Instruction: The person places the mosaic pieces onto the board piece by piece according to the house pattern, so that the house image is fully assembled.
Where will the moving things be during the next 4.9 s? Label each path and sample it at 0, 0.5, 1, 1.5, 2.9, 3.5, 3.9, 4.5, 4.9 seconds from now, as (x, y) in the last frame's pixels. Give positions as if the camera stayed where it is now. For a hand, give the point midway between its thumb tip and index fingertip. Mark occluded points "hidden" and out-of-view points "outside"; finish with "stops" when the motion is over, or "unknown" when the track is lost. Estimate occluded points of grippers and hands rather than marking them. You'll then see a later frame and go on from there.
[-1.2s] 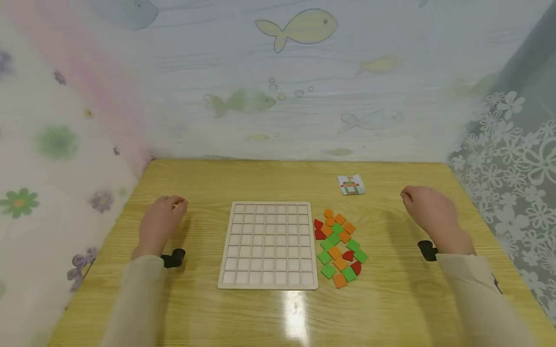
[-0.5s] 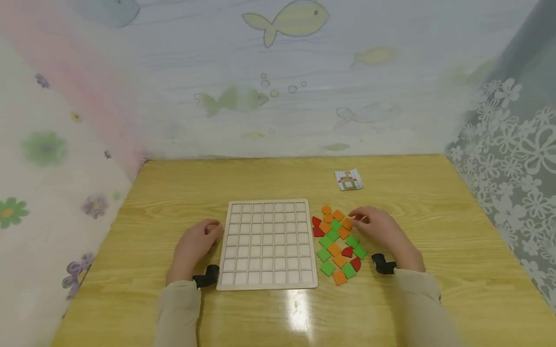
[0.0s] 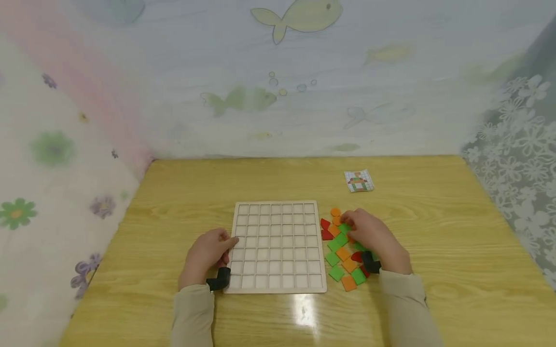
green square tile: (344, 228) (345, 227) (345, 226) (343, 223) (265, 261) (254, 272) stops
left hand: (231, 245) (234, 240) (237, 226) (239, 223) (237, 223) (238, 223) (238, 220) (238, 218) unknown
right hand: (342, 228) (342, 229) (343, 226) (338, 223) (258, 256) (250, 270) (252, 272) (264, 255) (291, 234)

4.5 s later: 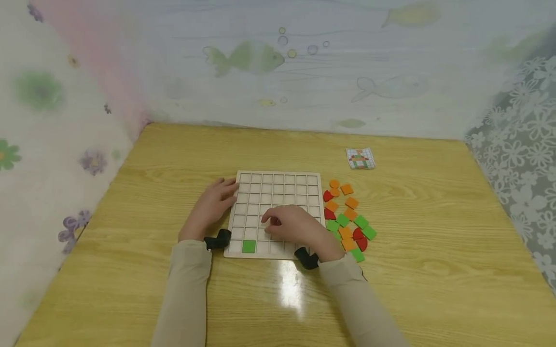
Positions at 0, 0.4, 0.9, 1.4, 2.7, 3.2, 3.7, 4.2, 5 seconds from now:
green square tile: (361, 222) (361, 222) (361, 222) (361, 222) (363, 211) (362, 210) (351, 201) (325, 202) (281, 221)
right hand: (262, 226) (290, 207) (321, 202) (348, 211) (360, 211) (359, 209) (348, 196) (322, 199) (279, 216)

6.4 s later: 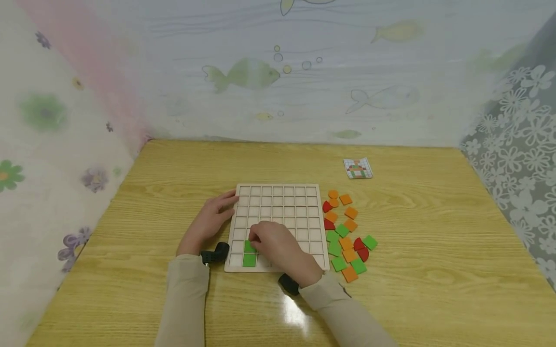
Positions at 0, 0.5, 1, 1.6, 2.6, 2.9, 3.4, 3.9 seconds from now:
right hand: (249, 243) (251, 241) (258, 235) (274, 230) (319, 222) (326, 230) (340, 253) (349, 272)

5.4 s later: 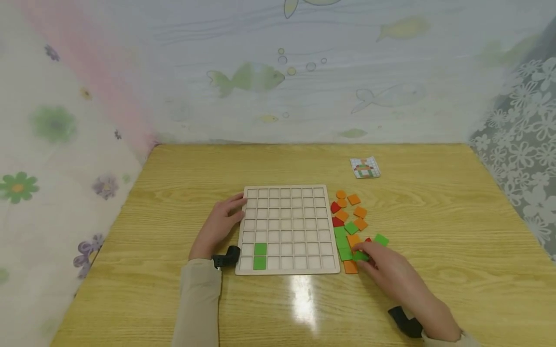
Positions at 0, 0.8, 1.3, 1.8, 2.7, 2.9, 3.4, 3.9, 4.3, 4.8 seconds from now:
green square tile: (361, 255) (299, 232) (275, 233) (261, 233) stops
right hand: (350, 257) (294, 232) (270, 231) (259, 230) (259, 232) (259, 232) (262, 228) (289, 233) (324, 234) (345, 240)

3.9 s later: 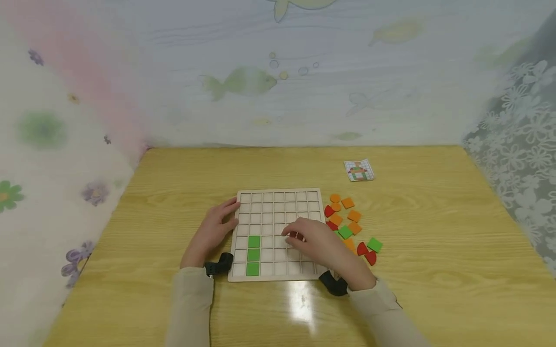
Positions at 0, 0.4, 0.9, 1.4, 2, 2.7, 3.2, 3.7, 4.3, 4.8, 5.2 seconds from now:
orange square tile: (349, 244) (349, 244) (349, 244) (348, 244) (342, 238) (317, 235) (295, 234) (275, 243) (265, 264) stops
right hand: (283, 238) (318, 238) (339, 244) (343, 244) (336, 236) (314, 232) (291, 232) (271, 242) (260, 262) stops

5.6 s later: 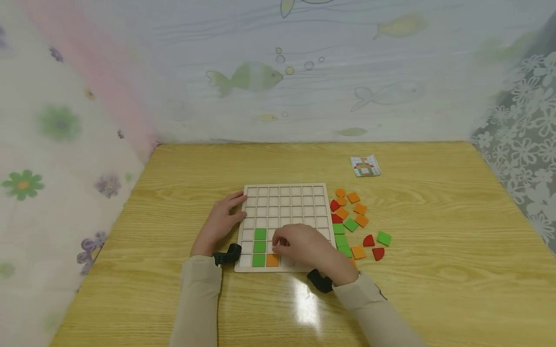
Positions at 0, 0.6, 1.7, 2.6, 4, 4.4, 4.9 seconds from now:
orange square tile: (361, 221) (361, 221) hidden (364, 219) (349, 219) (336, 224) (316, 237)
right hand: (272, 249) (295, 231) (343, 211) (360, 219) (342, 218) (330, 223) (309, 235)

